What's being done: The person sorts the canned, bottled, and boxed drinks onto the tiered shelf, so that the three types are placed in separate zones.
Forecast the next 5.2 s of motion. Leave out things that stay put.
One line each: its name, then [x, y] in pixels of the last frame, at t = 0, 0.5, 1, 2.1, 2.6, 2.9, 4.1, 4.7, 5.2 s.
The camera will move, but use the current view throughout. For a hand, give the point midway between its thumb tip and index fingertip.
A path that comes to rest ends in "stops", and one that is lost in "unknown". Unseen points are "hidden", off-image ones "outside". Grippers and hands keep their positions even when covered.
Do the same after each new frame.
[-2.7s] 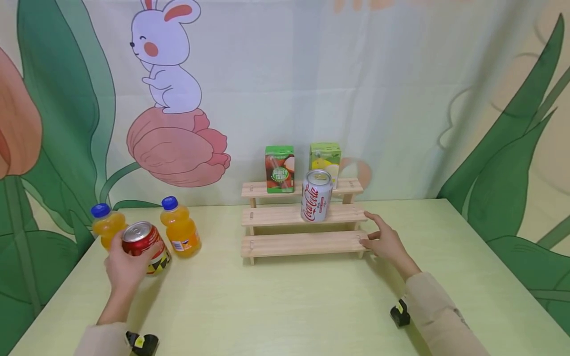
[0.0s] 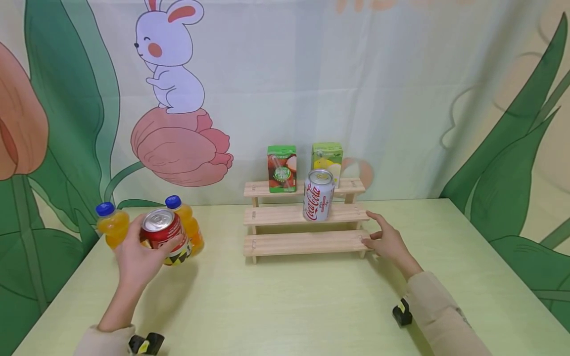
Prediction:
red cola can: [167, 237] [179, 233] [189, 230] [210, 226] [219, 220] [227, 217] [252, 212] [261, 208] [265, 205]
left hand: [174, 221] [184, 219] [196, 217] [217, 212] [224, 207] [231, 204] [256, 199] [265, 195] [270, 192]

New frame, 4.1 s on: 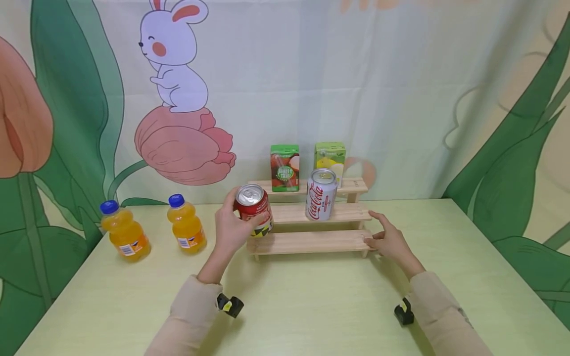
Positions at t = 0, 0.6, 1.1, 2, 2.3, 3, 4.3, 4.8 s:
red cola can: [255, 211] [264, 207] [268, 204] [275, 199] stops
left hand: [259, 198] [268, 194] [273, 191] [277, 187] [277, 186] [278, 185] [264, 195] [258, 198]

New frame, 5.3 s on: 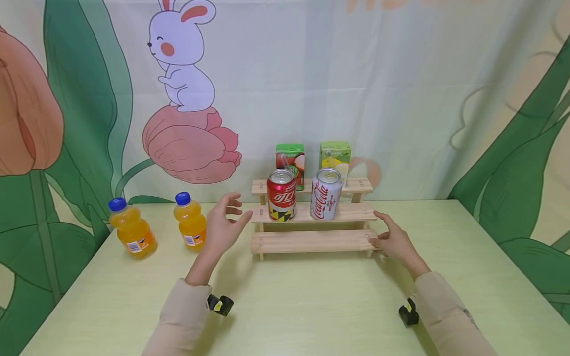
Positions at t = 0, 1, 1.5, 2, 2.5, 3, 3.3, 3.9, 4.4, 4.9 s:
left hand: [250, 201] [228, 205] [212, 206] [196, 205] [191, 207] [191, 208] [193, 207] [199, 204] stops

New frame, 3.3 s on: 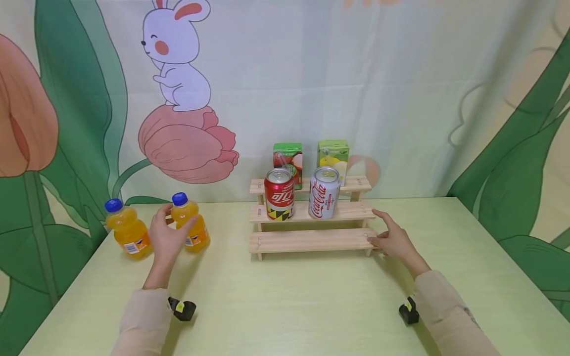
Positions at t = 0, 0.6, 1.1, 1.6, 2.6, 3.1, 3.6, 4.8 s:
orange juice bottle with blue cap: [190, 223] [190, 223] [191, 224] [193, 221] [196, 222] [199, 223] [202, 224] [226, 226]
left hand: [191, 207] [197, 205] [198, 204] [200, 202] [204, 203] [208, 203] [212, 204] [235, 208]

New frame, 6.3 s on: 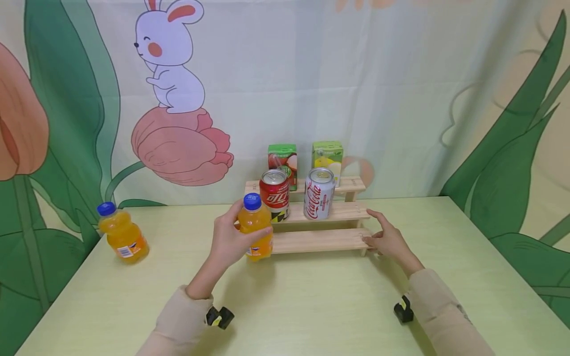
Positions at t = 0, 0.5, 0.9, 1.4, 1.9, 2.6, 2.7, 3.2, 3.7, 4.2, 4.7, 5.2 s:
orange juice bottle with blue cap: [256, 228] [271, 227] [281, 227] [295, 225] [304, 226] [314, 224] [314, 224] [322, 223] stops
left hand: [265, 209] [280, 209] [291, 209] [303, 207] [312, 207] [319, 208] [320, 207] [325, 206] [326, 205] [322, 205] [315, 210] [306, 214]

